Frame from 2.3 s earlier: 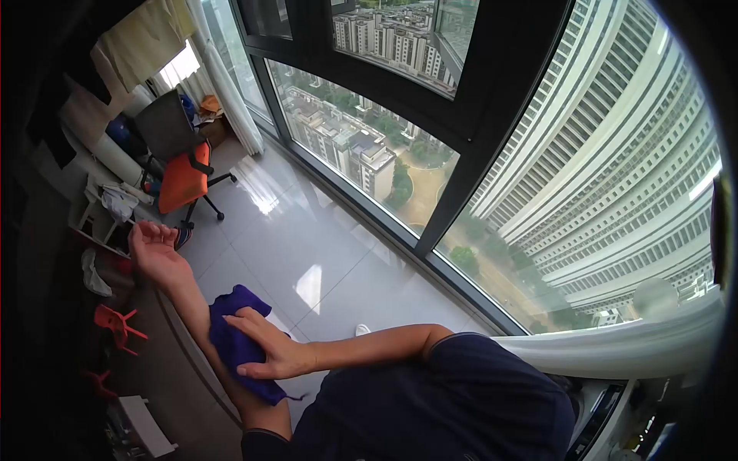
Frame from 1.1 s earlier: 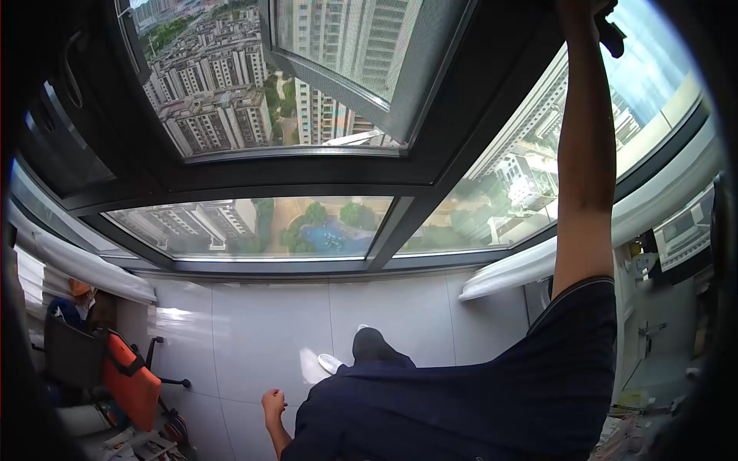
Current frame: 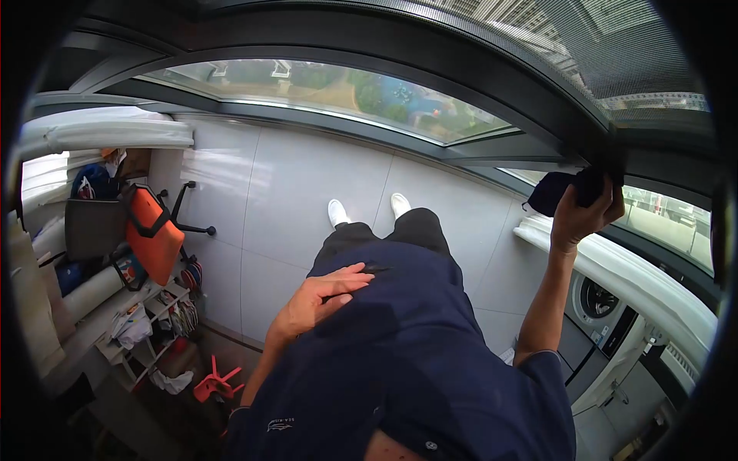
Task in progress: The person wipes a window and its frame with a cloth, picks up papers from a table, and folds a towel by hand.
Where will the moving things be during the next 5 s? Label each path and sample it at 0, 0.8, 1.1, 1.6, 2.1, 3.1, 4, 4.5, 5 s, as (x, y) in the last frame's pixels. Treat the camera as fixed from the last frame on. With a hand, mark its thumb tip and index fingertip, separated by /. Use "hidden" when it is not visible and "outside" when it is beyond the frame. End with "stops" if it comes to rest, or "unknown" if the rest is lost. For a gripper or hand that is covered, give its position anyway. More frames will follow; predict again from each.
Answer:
purple cloth: (570, 189) (466, 259) (694, 253) (613, 173) (396, 73) hidden (682, 127) hidden hidden
left hand: (352, 300)/(364, 283) (227, 246)/(232, 243) (261, 235)/(261, 226) (294, 242)/(294, 237) (242, 256)/(244, 252) (247, 255)/(248, 252) (266, 230)/(263, 221) unknown
right hand: (581, 182)/(607, 172) (493, 254)/(503, 239) unknown

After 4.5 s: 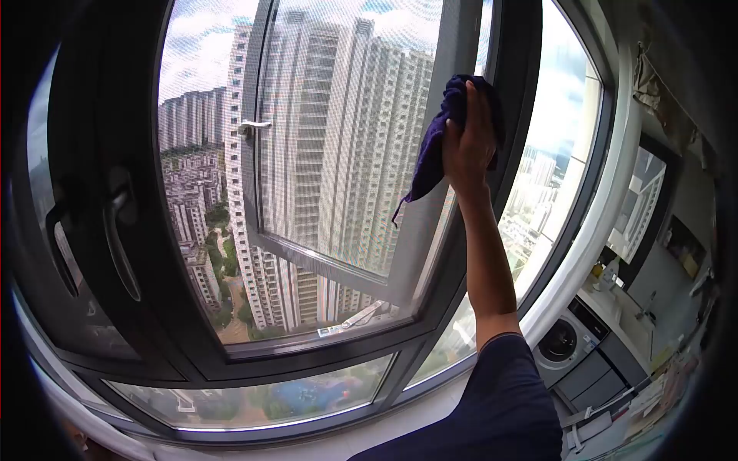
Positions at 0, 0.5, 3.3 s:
purple cloth: (422, 151) outside hidden

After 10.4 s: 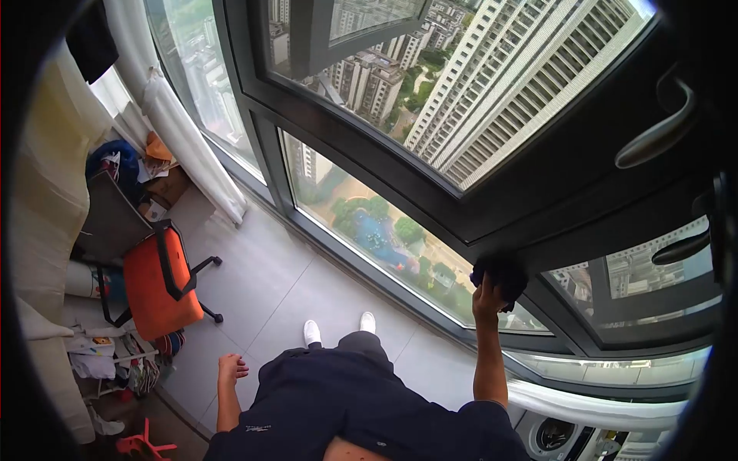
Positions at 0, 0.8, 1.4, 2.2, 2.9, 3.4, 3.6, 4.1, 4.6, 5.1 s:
purple cloth: (499, 279) (284, 125) (241, 171) (280, 153) (194, 13) (257, 107) hidden hidden hidden hidden
left hand: (237, 355)/(239, 356) (217, 323)/(221, 324) (224, 170)/(236, 152) (259, 130)/(270, 125) (172, 25)/(187, 10) (250, 98)/(244, 100) (255, 74)/(243, 78) (261, 73)/(255, 76) (261, 73)/(249, 86) (274, 78)/(274, 91)
right hand: (482, 283)/(485, 267) (279, 143)/(271, 130) (270, 189)/(255, 165) (312, 144)/(305, 144) (329, 137)/(319, 128) (413, 188)/(404, 179) (414, 198)/(404, 187) stops

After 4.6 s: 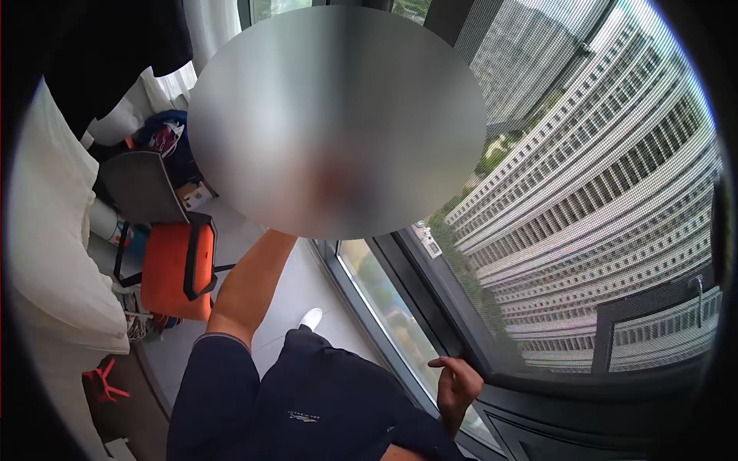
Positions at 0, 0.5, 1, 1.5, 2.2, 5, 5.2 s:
purple cloth: hidden hidden hidden (401, 247) (499, 376) outside (310, 149)
left hand: (349, 156)/(332, 161) (362, 169)/(358, 179) (336, 144)/(324, 146) (406, 243)/(402, 229) (481, 404)/(499, 391) outside (320, 154)/(318, 144)
right hand: (448, 369)/(442, 361) (448, 365)/(444, 357) (462, 388)/(460, 380) (481, 402)/(476, 396) (482, 409)/(473, 408) (499, 414)/(492, 408) (502, 416)/(490, 409)

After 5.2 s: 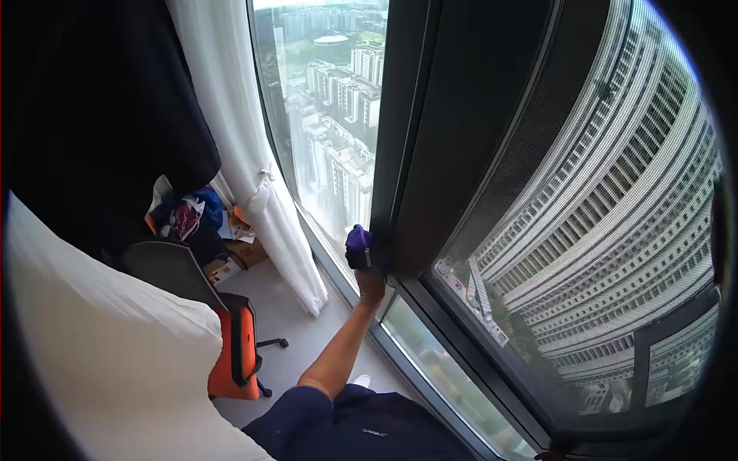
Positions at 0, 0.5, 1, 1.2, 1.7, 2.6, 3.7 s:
purple cloth: (362, 248) (362, 256) (376, 246) (383, 242) (360, 234) (380, 307) (365, 265)
left hand: (375, 253)/(369, 241) (395, 268)/(373, 244) (472, 126)/(458, 99) (420, 274)/(411, 258) (377, 243)/(381, 236) (378, 299)/(374, 297) (363, 270)/(362, 268)

